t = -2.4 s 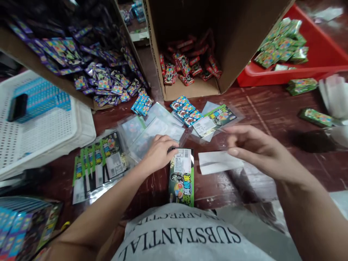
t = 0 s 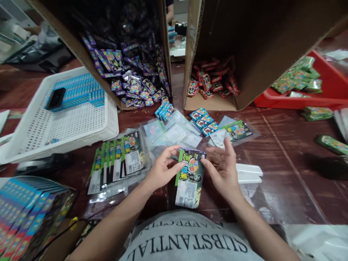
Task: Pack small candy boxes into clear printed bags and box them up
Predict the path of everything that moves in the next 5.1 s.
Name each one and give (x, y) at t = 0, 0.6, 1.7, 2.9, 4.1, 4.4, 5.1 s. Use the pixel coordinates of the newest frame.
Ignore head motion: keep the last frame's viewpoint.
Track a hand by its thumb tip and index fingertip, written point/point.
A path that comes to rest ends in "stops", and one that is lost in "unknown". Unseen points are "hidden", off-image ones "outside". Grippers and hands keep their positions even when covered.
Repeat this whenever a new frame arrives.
clear bag with green and black print: (190, 178) (192, 189) (193, 193) (63, 207) (76, 204) (73, 199) (73, 199)
left hand: (184, 164)/(181, 149) (188, 163)/(188, 164) (192, 172)/(193, 168) (32, 241)/(32, 232) (29, 248)/(34, 222) (36, 231)/(26, 212) (130, 155)/(107, 145)
right hand: (205, 161)/(226, 138) (204, 165)/(214, 138) (200, 170)/(199, 162) (83, 192)/(86, 172) (62, 214)/(51, 207) (97, 179)/(92, 168) (129, 137)/(125, 129)

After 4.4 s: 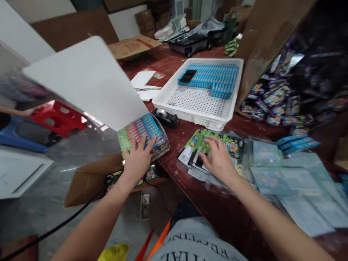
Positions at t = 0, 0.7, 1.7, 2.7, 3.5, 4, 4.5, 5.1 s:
clear bag with green and black print: (234, 154) (233, 156) (252, 191) (254, 193) (251, 188) (249, 188) (254, 167) (246, 143)
left hand: (153, 152)/(156, 137) (238, 157)/(221, 132) (278, 193)/(276, 174) (312, 188)/(291, 176) (300, 187)/(278, 178) (272, 179)/(259, 167) (280, 141)/(273, 126) (299, 94)/(311, 88)
right hand: (202, 153)/(203, 141) (242, 139)/(239, 128) (307, 187)/(299, 191) (296, 194)/(285, 179) (334, 188)/(316, 181) (296, 186)/(280, 187) (321, 190)/(314, 177) (301, 145)/(322, 130)

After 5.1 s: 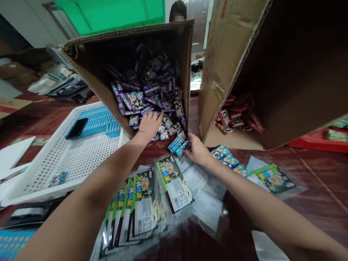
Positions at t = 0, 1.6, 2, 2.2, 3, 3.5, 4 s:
blue candy box: (184, 145) (227, 229) stops
left hand: (158, 121)/(163, 113) (246, 160)/(245, 146) (240, 125)/(238, 115) (246, 117)/(244, 119) outside outside (165, 204)/(176, 166)
right hand: (184, 151)/(186, 134) outside outside outside outside outside outside/(265, 237)

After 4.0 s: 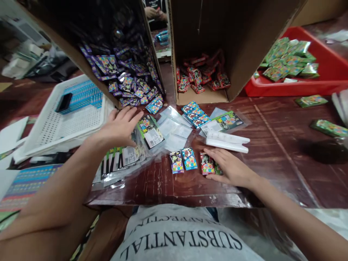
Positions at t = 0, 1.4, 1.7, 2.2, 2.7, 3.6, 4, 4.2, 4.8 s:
clear bag with green and black print: (150, 131) (164, 176) (167, 176) (162, 176) (163, 178) (164, 176) (165, 176) (168, 180) (169, 176)
purple candy box: (177, 162) (181, 169) (182, 172) (183, 174) (179, 174) (183, 171) (184, 173) (183, 179) (184, 174)
blue candy box: (189, 159) (189, 159) (189, 159) (189, 159) (189, 159) (189, 159) (189, 159) (189, 159) (194, 177)
red candy box: (207, 163) (190, 154) stops
green candy box: (218, 167) (207, 156) stops
left hand: (139, 142)/(144, 114) (159, 189)/(159, 162) (160, 187)/(159, 159) (155, 189)/(156, 163) (157, 191)/(158, 163) (157, 190)/(157, 163) (157, 190)/(156, 162) (161, 194)/(163, 166) (162, 189)/(164, 165)
right hand: (208, 176)/(203, 150) (182, 180)/(176, 161) (179, 185)/(176, 164) (184, 187)/(177, 159) (183, 181)/(171, 161) (185, 180)/(174, 163) (184, 184)/(178, 165) (182, 191)/(174, 171) (198, 187)/(188, 167)

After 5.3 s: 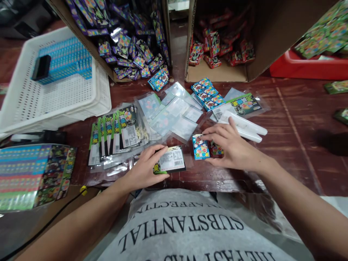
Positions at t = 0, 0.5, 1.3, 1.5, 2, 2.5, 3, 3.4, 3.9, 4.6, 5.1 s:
clear bag with green and black print: (170, 159) (178, 162) (179, 161) (181, 159) (179, 156) (179, 158) (180, 160) (176, 159) (180, 155) (189, 157) (183, 152)
blue candy box: (201, 146) (195, 162) (198, 161) hidden hidden hidden hidden hidden hidden hidden hidden
red candy box: (216, 149) (216, 149) (204, 161) (201, 159) (202, 153) (195, 155) (196, 159) (192, 159) hidden hidden hidden
green candy box: (230, 143) (230, 143) (230, 143) (230, 143) (230, 143) (232, 144) (209, 160) (203, 164) (202, 149) (199, 128) hidden
left hand: (166, 173)/(171, 148) (171, 174)/(178, 149) (173, 174)/(180, 147) (175, 171)/(182, 146) (175, 168)/(179, 144) (172, 169)/(179, 146) (174, 172)/(181, 147) (170, 170)/(178, 146) (175, 168)/(178, 140) (187, 144)/(182, 126) (183, 137)/(181, 129)
right hand: (202, 160)/(198, 142) (195, 177)/(193, 157) (207, 175)/(195, 153) (202, 168)/(194, 150) (202, 170)/(199, 143) (230, 157)/(228, 135) (210, 171)/(204, 150) (208, 179)/(197, 158) (204, 164)/(197, 146) (204, 139)/(198, 128) (202, 137)/(203, 129)

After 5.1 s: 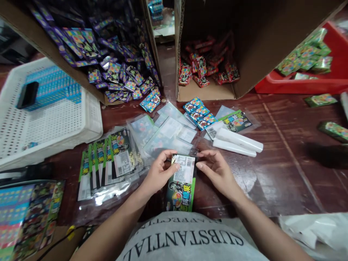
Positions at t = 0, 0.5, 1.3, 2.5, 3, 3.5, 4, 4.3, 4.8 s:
white label sheet: (238, 143) (238, 143) (238, 143) (232, 152) (241, 151) (238, 152) (225, 139) stops
clear bag with green and black print: (181, 181) (183, 179) (185, 179) (188, 181) (188, 181) (188, 181) (185, 180) (181, 184) (178, 188)
left hand: (180, 164)/(177, 154) (179, 153)/(180, 151) (181, 158)/(180, 155) (231, 144)/(223, 126) (226, 137)/(220, 136) (225, 139)/(221, 137) (183, 155)/(186, 156) (180, 158)/(185, 157) (183, 162)/(183, 160)
right hand: (199, 164)/(200, 153) (195, 161)/(191, 153) (196, 163)/(192, 159) (247, 137)/(241, 142) (250, 136)/(244, 138) (246, 135)/(247, 115) (233, 140)/(236, 120) (188, 160)/(185, 138) (185, 159)/(181, 135)

